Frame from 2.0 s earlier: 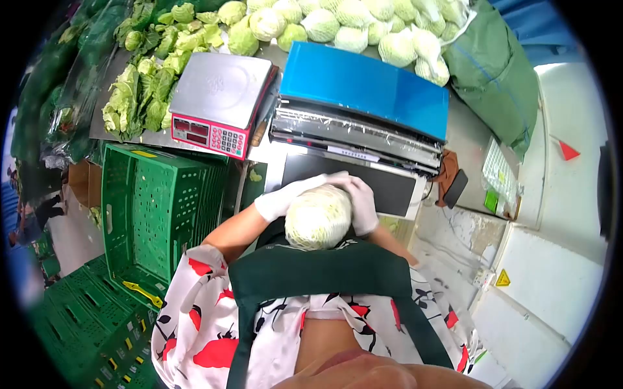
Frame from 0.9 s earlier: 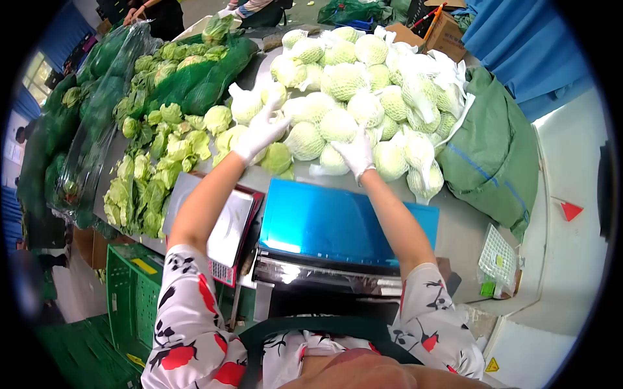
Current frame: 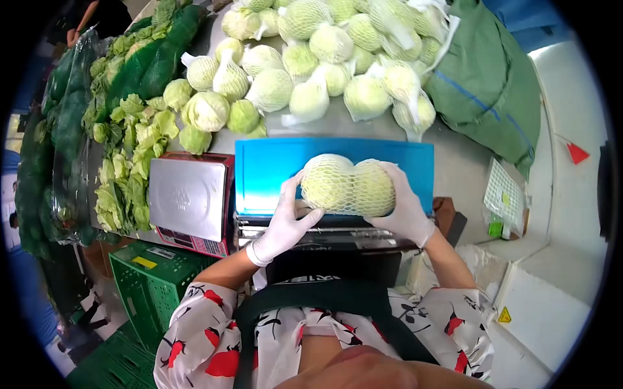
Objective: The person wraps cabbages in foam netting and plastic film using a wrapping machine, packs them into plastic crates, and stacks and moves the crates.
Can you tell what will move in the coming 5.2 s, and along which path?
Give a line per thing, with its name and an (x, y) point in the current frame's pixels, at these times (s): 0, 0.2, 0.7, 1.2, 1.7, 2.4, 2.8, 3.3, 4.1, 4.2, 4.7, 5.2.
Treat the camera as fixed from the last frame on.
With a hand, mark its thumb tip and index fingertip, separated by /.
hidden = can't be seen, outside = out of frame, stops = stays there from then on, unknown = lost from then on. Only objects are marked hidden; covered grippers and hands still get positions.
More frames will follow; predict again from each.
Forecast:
pair of cabbages in one foam net: (349, 187) (346, 197) (349, 201) (349, 201) (343, 184) (335, 283) (334, 276) (334, 294) (308, 303) (260, 296) (138, 295) (155, 280)
left hand: (320, 211)/(305, 172) (313, 226)/(297, 195) (274, 241)/(249, 220) (278, 291)/(248, 229) (324, 212)/(302, 162) (300, 287)/(312, 282) (290, 296)/(292, 283) (294, 301)/(296, 299) (242, 305)/(280, 304) (189, 322)/(213, 295) (128, 302)/(129, 286) (124, 259)/(117, 264)
right hand: (370, 214)/(383, 164) (368, 223)/(384, 171) (388, 234)/(404, 222) (440, 262)/(438, 247) (365, 210)/(386, 160) (358, 285)/(352, 279) (364, 295)/(370, 276) (365, 294)/(364, 300) (317, 302)/(294, 302) (279, 309)/(252, 307) (238, 303)/(232, 292) (275, 275)/(269, 268)

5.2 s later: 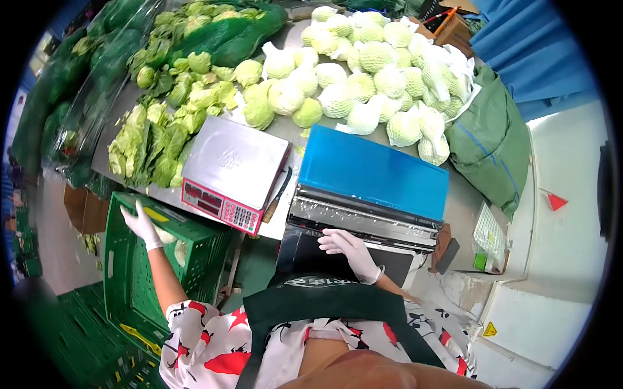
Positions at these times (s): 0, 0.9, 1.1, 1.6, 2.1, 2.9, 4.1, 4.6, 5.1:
round cabbage in foam net: (336, 100) (342, 98) (353, 107) (389, 192) (389, 185) (391, 181) (354, 268) (352, 280) (335, 255)
left hand: (137, 200)/(122, 204) (349, 93)/(329, 77) (348, 94)/(350, 90) (380, 213)/(374, 172) (320, 210)/(311, 185) (386, 205)/(402, 153) (327, 277)/(334, 264) (332, 292)/(328, 288) (329, 251)/(326, 225)
right hand: (335, 235)/(324, 232) (394, 183)/(383, 181) (396, 163)/(387, 155) (416, 182)/(403, 179) (411, 226)/(423, 222) (397, 208)/(411, 161) (390, 282)/(388, 284) (387, 247)/(389, 243) (325, 231)/(325, 218)

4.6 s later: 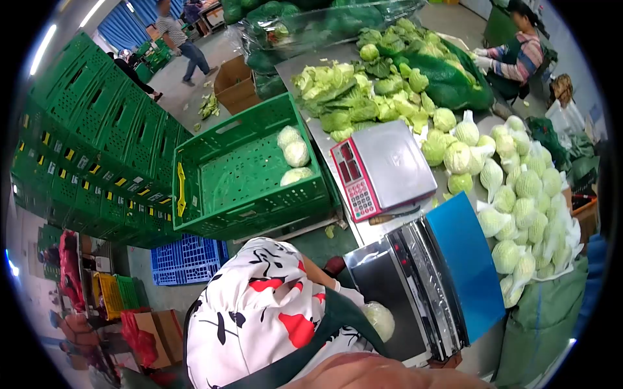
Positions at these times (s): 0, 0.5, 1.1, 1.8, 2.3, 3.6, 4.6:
round cabbage in foam net: (376, 322) (389, 290) (259, 166) (252, 161) stops
small cabbage in long foam net: (476, 160) (476, 160) (476, 160) (476, 160) (476, 162) (418, 162) (417, 165)
left hand: (353, 315)/(353, 310) (419, 265)/(430, 249) (231, 149)/(254, 146) (411, 174)/(422, 154) (480, 170)/(477, 152) (408, 156)/(404, 133) (334, 113)/(326, 93)
right hand: (432, 317)/(434, 317) (416, 258)/(422, 252) (363, 238)/(359, 231) (408, 273)/(403, 266) (472, 282)/(466, 276) (466, 247)/(460, 239) (521, 273)/(516, 262)

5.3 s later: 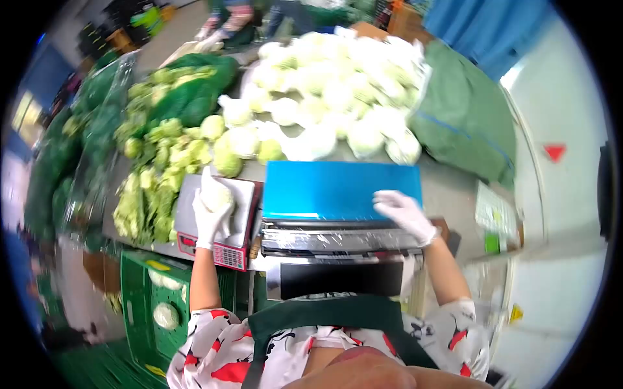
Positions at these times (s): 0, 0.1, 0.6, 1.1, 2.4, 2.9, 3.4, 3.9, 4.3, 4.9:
small cabbage in long foam net: (216, 196) (214, 196) (212, 196) (209, 199) (210, 210) (208, 216) (341, 192) (373, 195) stops
pale cabbage in long foam net: (388, 124) (388, 124) (389, 125) (385, 119) (215, 298) (207, 291) (296, 197) (336, 198) stops
left hand: (233, 206)/(202, 187) (230, 206)/(198, 190) (231, 204)/(199, 189) (224, 203)/(195, 196) (205, 307)/(213, 289) (202, 296)/(202, 279) (305, 206)/(281, 182) (335, 213)/(309, 180) (296, 244)/(279, 222) (281, 252)/(285, 231)
right hand: (379, 206)/(377, 196) (394, 163)/(403, 151) (387, 117)/(386, 113) (385, 124)/(386, 118) (202, 199)/(222, 168) (199, 211)/(201, 203) (337, 188)/(357, 174) (383, 195)/(399, 184) (396, 237)/(415, 229) (455, 254)/(449, 251)

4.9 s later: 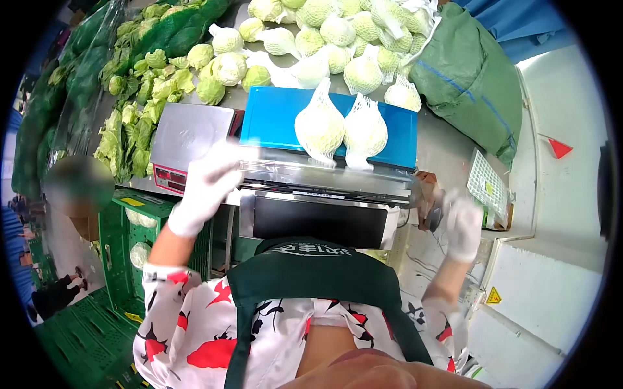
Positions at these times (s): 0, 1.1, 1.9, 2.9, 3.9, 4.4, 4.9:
small cabbage in long foam net: (365, 130) (351, 231) (341, 227) (370, 260) (125, 254) (119, 253) (125, 231)
pale cabbage in long foam net: (319, 128) (308, 224) (302, 220) (312, 274) (113, 265) (136, 251) (141, 235)
left hand: (246, 179)/(253, 154) (292, 218)/(300, 230) (259, 213)/(264, 199) (282, 257)/(294, 254) (124, 278)/(129, 258) (124, 249)/(130, 243) (130, 229)/(139, 230)
right hand: (450, 212)/(444, 207) (365, 230)/(354, 235) (381, 229)/(373, 237) (370, 219)/(354, 208) (124, 228)/(125, 230) (158, 232)/(161, 221) (206, 189)/(207, 188)

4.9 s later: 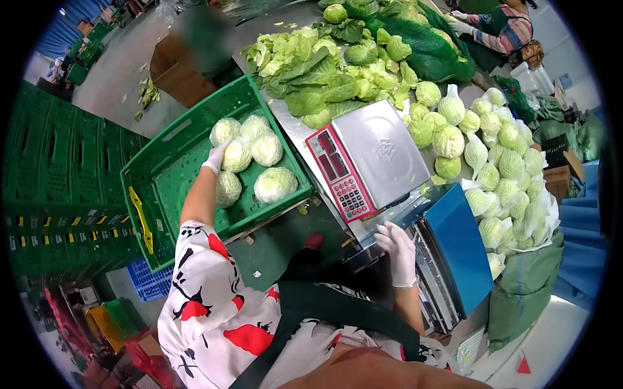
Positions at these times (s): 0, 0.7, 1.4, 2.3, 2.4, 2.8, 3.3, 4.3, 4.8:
bare pale cabbage: (449, 141) (449, 141) (451, 143) (416, 100) (415, 100) (409, 97) stops
cabbage in white foam net: (451, 109) (451, 109) (451, 109) (451, 109) (451, 109) (451, 109) (462, 111) (401, 149) (473, 258)
left hand: (230, 136)/(231, 143) (243, 168)/(232, 165) (462, 148)/(450, 113) (427, 94)/(412, 95) (427, 91)/(417, 87) (463, 110)/(453, 87) (472, 111)/(461, 102) (401, 142)/(381, 119) (479, 267)/(475, 240)
right hand: (396, 230)/(387, 223) (402, 252)/(396, 245) (442, 283)/(438, 275) (490, 194)/(485, 190) (481, 187)/(477, 184) (466, 194)/(464, 197) (466, 193)/(465, 197) (425, 146)/(424, 145) (492, 253)/(482, 243)

